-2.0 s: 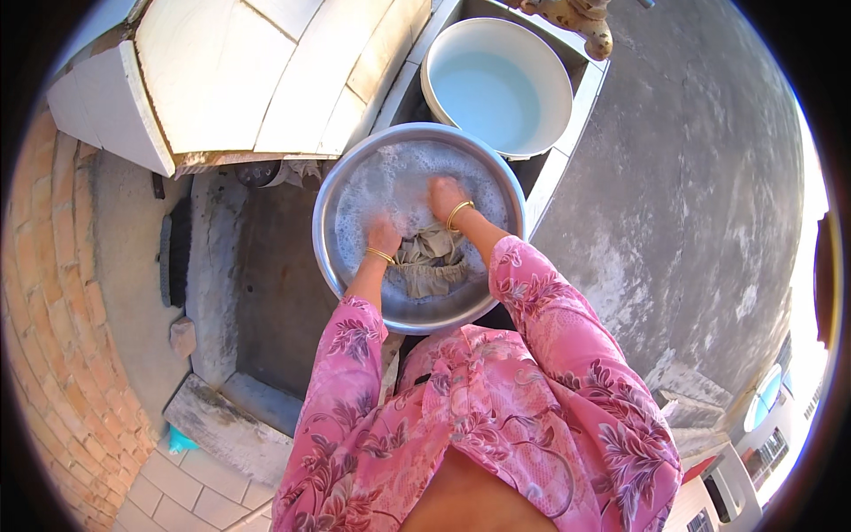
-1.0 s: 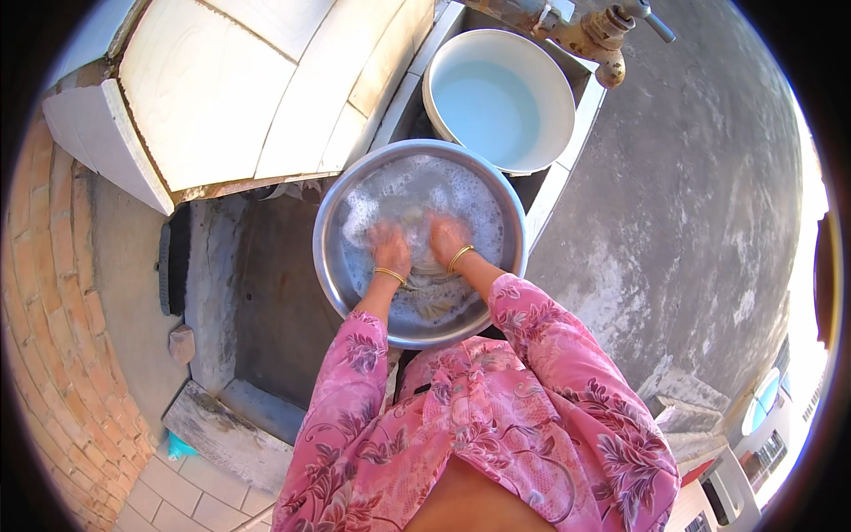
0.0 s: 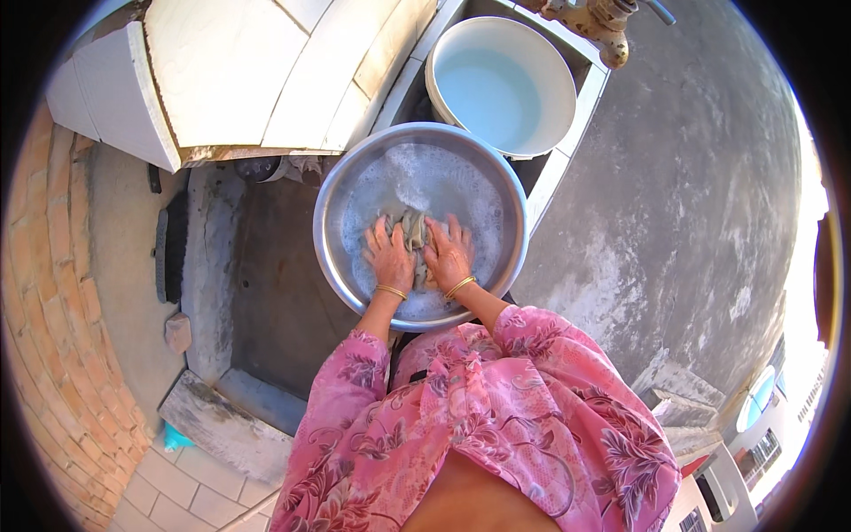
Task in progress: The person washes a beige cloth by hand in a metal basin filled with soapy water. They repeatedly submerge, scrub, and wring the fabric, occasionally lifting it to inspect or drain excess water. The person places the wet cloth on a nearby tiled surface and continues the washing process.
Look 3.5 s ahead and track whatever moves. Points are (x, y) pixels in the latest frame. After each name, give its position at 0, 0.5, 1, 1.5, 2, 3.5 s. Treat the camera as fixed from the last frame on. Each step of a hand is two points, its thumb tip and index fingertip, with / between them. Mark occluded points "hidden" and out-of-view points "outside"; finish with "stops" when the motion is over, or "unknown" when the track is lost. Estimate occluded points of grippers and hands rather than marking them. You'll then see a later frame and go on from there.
beige cloth: (416, 242) (418, 248) (405, 251) (421, 247) (409, 237) (397, 226)
left hand: (413, 253)/(399, 226) (399, 205)/(386, 196) (405, 241)/(393, 225) (406, 232)/(397, 207) (392, 191)/(388, 191) (377, 203)/(378, 194)
right hand: (427, 249)/(430, 225) (436, 215)/(435, 215) (420, 262)/(425, 237) (438, 233)/(435, 206) (419, 190)/(421, 185) (406, 221)/(410, 210)

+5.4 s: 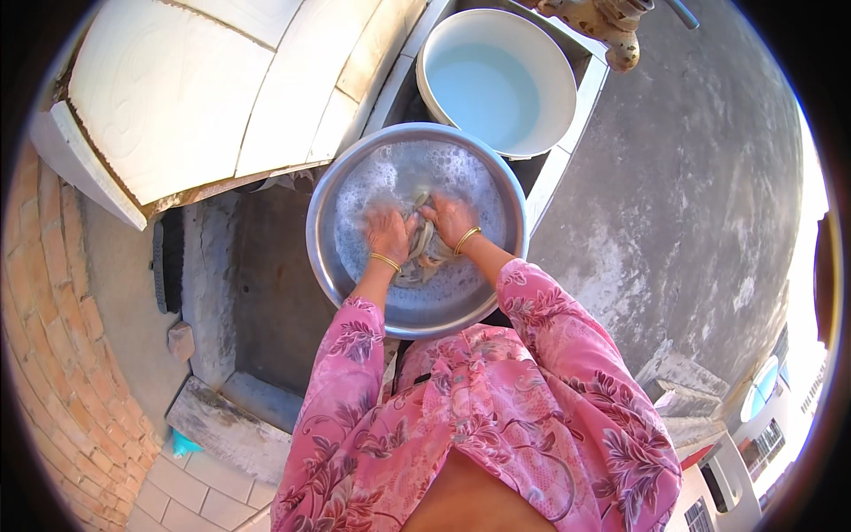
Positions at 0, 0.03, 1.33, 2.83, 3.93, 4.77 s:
beige cloth: (420, 245) (420, 244) (423, 244) (398, 296) (416, 248) (406, 315)
left hand: (414, 222)/(394, 213) (413, 219)/(393, 213) (408, 220)/(395, 218) (379, 246)/(373, 243) (372, 268)/(374, 263) (375, 304)/(328, 236)
right hand: (424, 214)/(429, 201) (424, 211)/(430, 200) (420, 214)/(428, 207) (432, 322)/(445, 315) (457, 254)/(459, 241) (398, 305)/(386, 269)

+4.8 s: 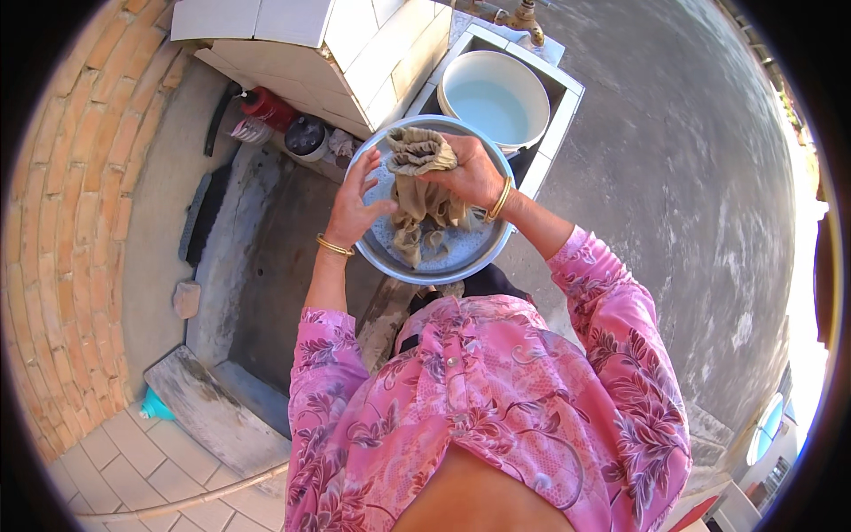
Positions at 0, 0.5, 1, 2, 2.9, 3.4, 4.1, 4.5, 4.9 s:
beige cloth: (423, 189) (368, 80) (451, 53) (421, 146) (428, 199) (428, 227) (419, 208) (439, 234) (416, 255)
left hand: (397, 207)/(374, 150) (430, 207)/(423, 157) (447, 190)/(453, 175) (443, 147)/(439, 105) (421, 211)/(402, 182) (420, 208)/(411, 183) (405, 198)/(397, 185) (423, 223)/(419, 218) (406, 237)/(402, 235)
right hand: (419, 177)/(414, 150) outside unknown

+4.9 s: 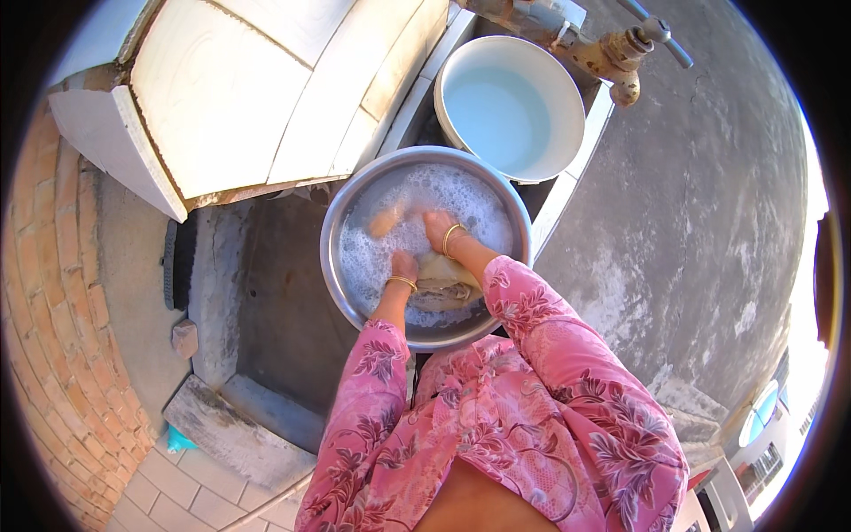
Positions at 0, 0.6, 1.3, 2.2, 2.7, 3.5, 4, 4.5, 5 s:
beige cloth: (439, 277) (446, 258) (459, 268) (459, 261) (444, 259) (442, 261) (443, 256) (458, 248) (447, 272)
left hand: (432, 246)/(429, 242) (442, 257)/(437, 242) (437, 222)/(436, 214) (455, 249)/(443, 235) (430, 206)/(425, 197) (438, 226)/(429, 215) (438, 203)/(434, 194) (459, 262)/(448, 243) (437, 222)/(428, 223)
right hand: (443, 221)/(435, 209) (447, 285)/(450, 273) (469, 222)/(471, 223) (460, 243)/(458, 220) (446, 204)/(451, 206) (452, 232)/(454, 206) (455, 208)/(457, 206) (461, 260)/(460, 245) (468, 222)/(464, 216)

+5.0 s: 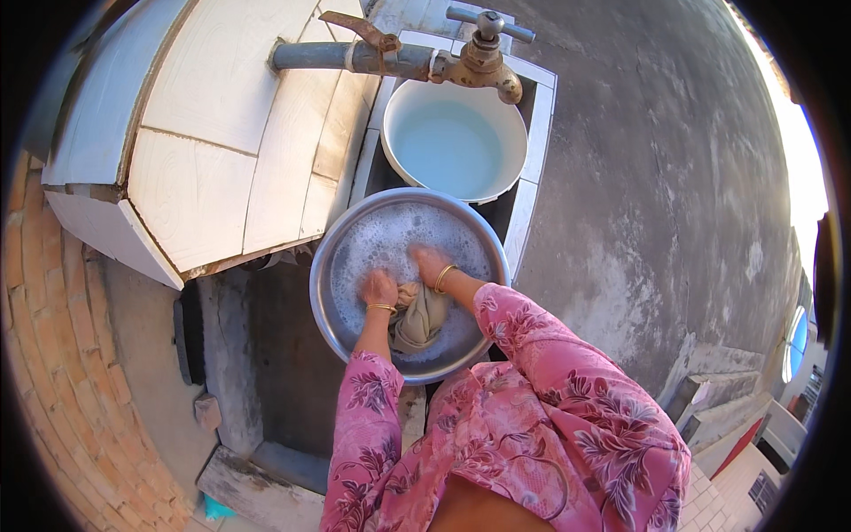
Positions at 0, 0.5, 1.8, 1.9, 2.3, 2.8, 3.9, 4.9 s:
beige cloth: (418, 314) (404, 293) (411, 293) (413, 294) (433, 296) (422, 282) (440, 307) (424, 296)
left hand: (391, 271)/(384, 275) (396, 296)/(384, 280) (412, 298)/(395, 280) (419, 311)/(401, 295) (415, 283)/(398, 269) (393, 264)/(384, 255) (405, 289)/(390, 274) (416, 290)/(395, 277)
right hand: (419, 260)/(414, 256) (411, 312)/(408, 301) (422, 337)/(422, 325) (432, 330)/(430, 311) (422, 277)/(418, 252) (410, 253)/(407, 239) (414, 270)/(419, 256) (422, 283)/(420, 257)

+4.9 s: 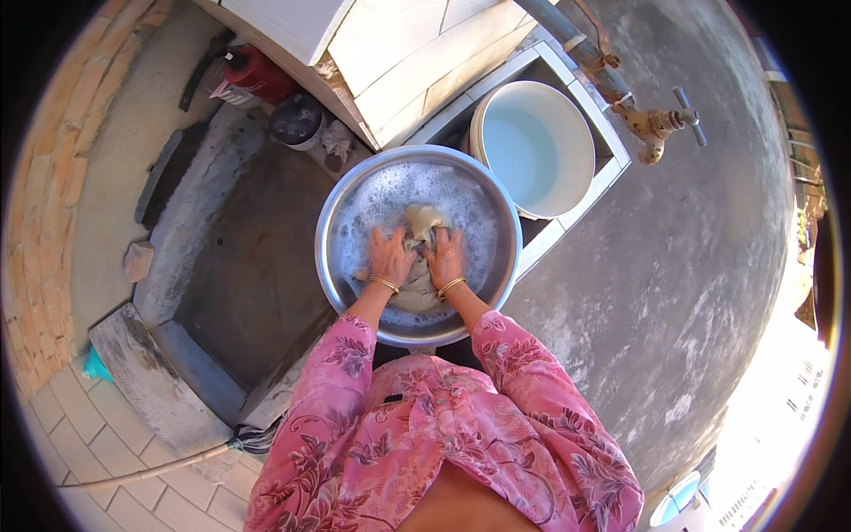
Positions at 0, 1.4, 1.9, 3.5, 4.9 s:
beige cloth: (418, 263) (419, 259) (412, 247) (416, 264) (416, 248)
left hand: (412, 254)/(401, 231) (412, 246)/(400, 228) (394, 209)/(391, 210) (404, 277)/(397, 253) (411, 273)/(405, 254)
right hand: (424, 250)/(436, 227) (430, 246)/(441, 234) (415, 220)/(428, 221) (422, 279)/(432, 258) (419, 259)/(428, 227)

